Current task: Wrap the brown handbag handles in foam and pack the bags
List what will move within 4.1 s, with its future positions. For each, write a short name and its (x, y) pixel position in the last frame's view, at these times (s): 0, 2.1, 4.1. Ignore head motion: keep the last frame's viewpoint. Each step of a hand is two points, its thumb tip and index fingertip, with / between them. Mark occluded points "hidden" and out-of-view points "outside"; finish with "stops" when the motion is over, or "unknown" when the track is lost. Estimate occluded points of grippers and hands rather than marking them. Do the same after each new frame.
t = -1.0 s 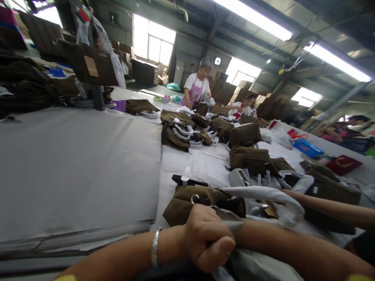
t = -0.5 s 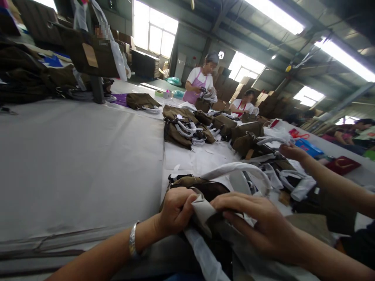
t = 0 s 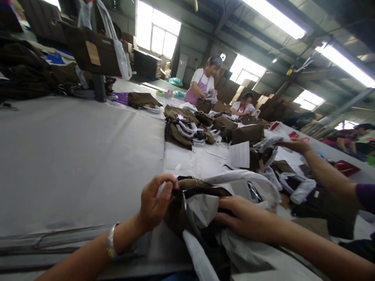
brown handbag with foam-wrapped handles: (196, 219) (190, 213) outside
grey-brown stuffing paper sheet: (246, 254) (255, 240) (305, 231)
left hand: (173, 185)/(179, 184) (170, 171)/(179, 171) (261, 262)/(296, 215)
right hand: (213, 218)/(206, 219) (179, 208)/(176, 208) (329, 261)/(298, 231)

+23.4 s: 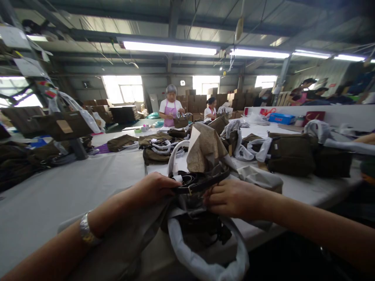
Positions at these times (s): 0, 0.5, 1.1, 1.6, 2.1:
brown handbag with foam-wrapped handles: (200, 228) (198, 218) (201, 220) (199, 219) (195, 221)
grey-brown stuffing paper sheet: (202, 164) (204, 160) (201, 159) (208, 159) (206, 161)
coiled dark leather strap: (190, 183) (198, 190) (193, 183) (193, 183) (187, 171)
left hand: (174, 193)/(182, 188) (181, 197)/(190, 201) (200, 201)/(194, 188) (189, 202)/(194, 195) (187, 184)/(187, 179)
right hand: (214, 209)/(208, 211) (211, 181)/(214, 190) (198, 189)/(197, 180) (200, 180)/(199, 187) (202, 196)/(194, 190)

